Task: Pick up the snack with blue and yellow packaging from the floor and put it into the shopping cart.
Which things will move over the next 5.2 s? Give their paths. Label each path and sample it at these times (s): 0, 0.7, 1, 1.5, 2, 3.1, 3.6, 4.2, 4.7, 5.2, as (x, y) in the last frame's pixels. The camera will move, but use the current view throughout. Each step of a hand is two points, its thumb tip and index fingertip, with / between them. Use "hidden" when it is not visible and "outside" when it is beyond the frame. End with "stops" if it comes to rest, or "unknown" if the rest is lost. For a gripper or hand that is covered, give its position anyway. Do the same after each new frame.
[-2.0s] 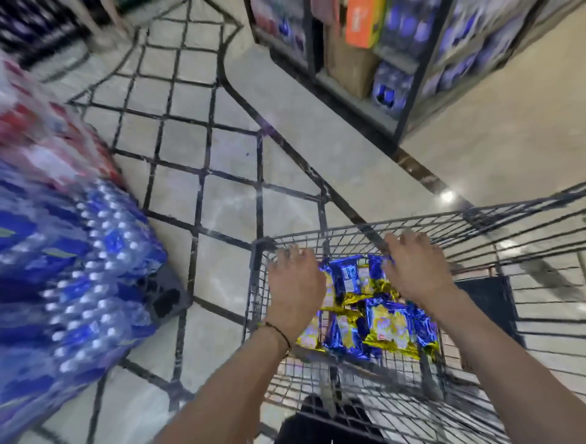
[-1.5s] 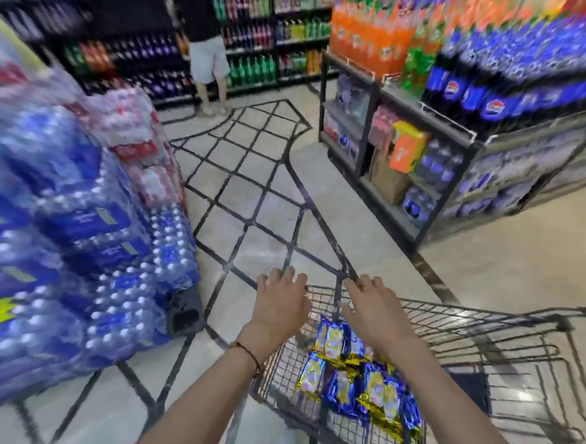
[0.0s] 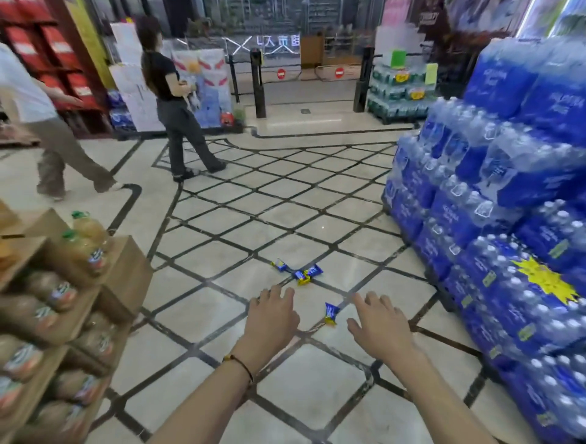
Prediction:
blue and yellow snack packet: (301, 277) (301, 277) (301, 277) (301, 277) (301, 277) (307, 277) (322, 238) (358, 187) (406, 150) (472, 237)
blue and yellow snack packet: (331, 314) (331, 314) (331, 314) (331, 314) (331, 314) (326, 291) (342, 249) (374, 196) (419, 179) (466, 317)
left hand: (290, 312)/(287, 296) (302, 220)/(303, 214) (305, 212)/(306, 208) (296, 232)/(302, 229) (290, 270)/(300, 267) (305, 282)/(310, 276) (324, 240)/(326, 233) (359, 189)/(365, 180) (406, 155)/(419, 140) (469, 246)/(507, 226)
right hand: (349, 316)/(353, 297) (339, 220)/(341, 212) (340, 212)/(343, 208) (332, 239)/(337, 239) (324, 293)/(329, 288) (323, 291)/(329, 286) (338, 249)/(345, 245) (372, 194)/(385, 191) (416, 173)/(441, 167) (464, 297)/(518, 315)

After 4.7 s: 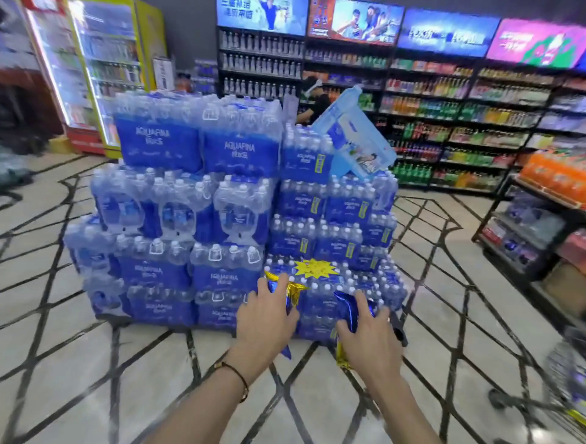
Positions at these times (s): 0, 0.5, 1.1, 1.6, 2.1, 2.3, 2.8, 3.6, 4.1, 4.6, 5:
blue and yellow snack packet: (283, 298) (561, 359) outside outside outside outside outside outside hidden hidden hidden
blue and yellow snack packet: (349, 320) outside outside outside outside outside outside outside hidden hidden hidden
left hand: (294, 305)/(283, 272) (574, 371)/(553, 323) outside outside outside outside outside outside outside outside outside
right hand: (341, 318)/(357, 290) outside outside outside outside outside outside outside outside outside outside

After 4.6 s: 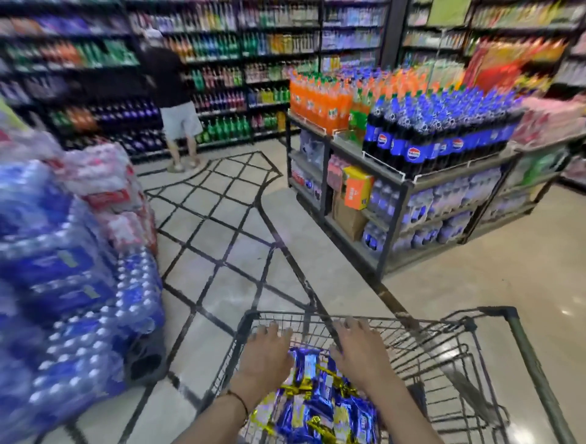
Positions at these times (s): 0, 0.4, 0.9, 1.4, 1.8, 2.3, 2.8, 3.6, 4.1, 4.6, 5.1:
left hand: (289, 349)/(288, 326) outside/(150, 443) outside unknown
right hand: (331, 343)/(335, 319) (230, 414)/(229, 383) outside unknown

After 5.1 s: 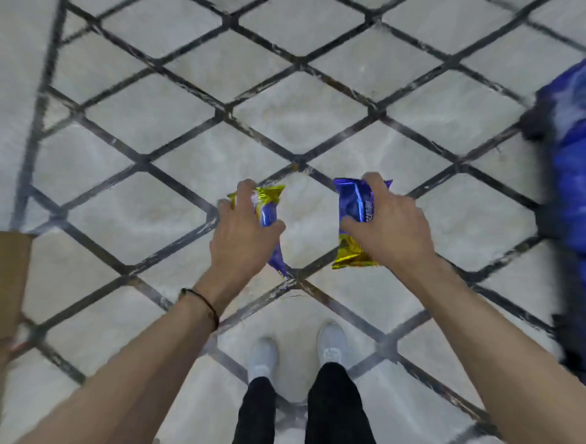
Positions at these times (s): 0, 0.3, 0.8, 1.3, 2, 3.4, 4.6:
blue and yellow snack packet: (266, 220) (309, 28) hidden hidden hidden hidden hidden
blue and yellow snack packet: (359, 222) outside hidden hidden hidden hidden hidden
left hand: (277, 224)/(257, 188) (362, 20)/outside unknown
right hand: (345, 217)/(363, 178) outside unknown

